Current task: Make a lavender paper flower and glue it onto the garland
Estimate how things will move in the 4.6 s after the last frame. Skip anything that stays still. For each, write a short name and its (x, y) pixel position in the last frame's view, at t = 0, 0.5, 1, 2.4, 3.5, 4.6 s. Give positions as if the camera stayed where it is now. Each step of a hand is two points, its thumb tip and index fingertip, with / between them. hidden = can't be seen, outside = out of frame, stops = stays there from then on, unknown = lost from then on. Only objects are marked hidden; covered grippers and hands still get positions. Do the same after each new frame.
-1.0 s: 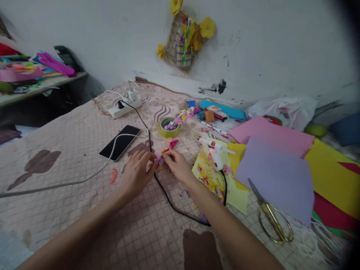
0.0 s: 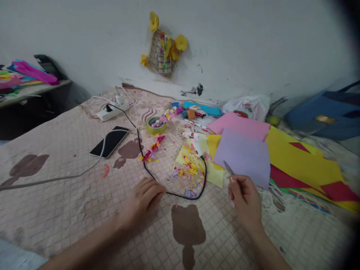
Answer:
gold-handled scissors: (232, 174) (232, 174) (232, 174) (232, 174) (232, 174) (238, 183)
left hand: (162, 194)/(166, 194) (174, 168)/(176, 167) (183, 191)/(179, 194) (189, 208)/(187, 206) (191, 218)/(182, 221) (195, 230)/(196, 230)
right hand: (231, 180)/(230, 180) (233, 179)/(232, 174) (222, 184)/(222, 189) (206, 204)/(200, 198) (198, 216)/(200, 222) (240, 186)/(245, 186)

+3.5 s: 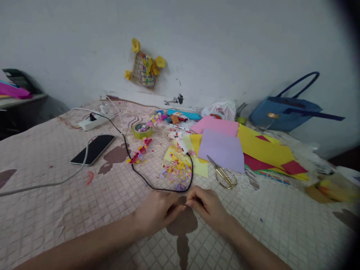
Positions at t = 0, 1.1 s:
left hand: (182, 206)/(174, 211) (186, 214)/(188, 215)
right hand: (187, 200)/(191, 206) (223, 174)/(226, 172)

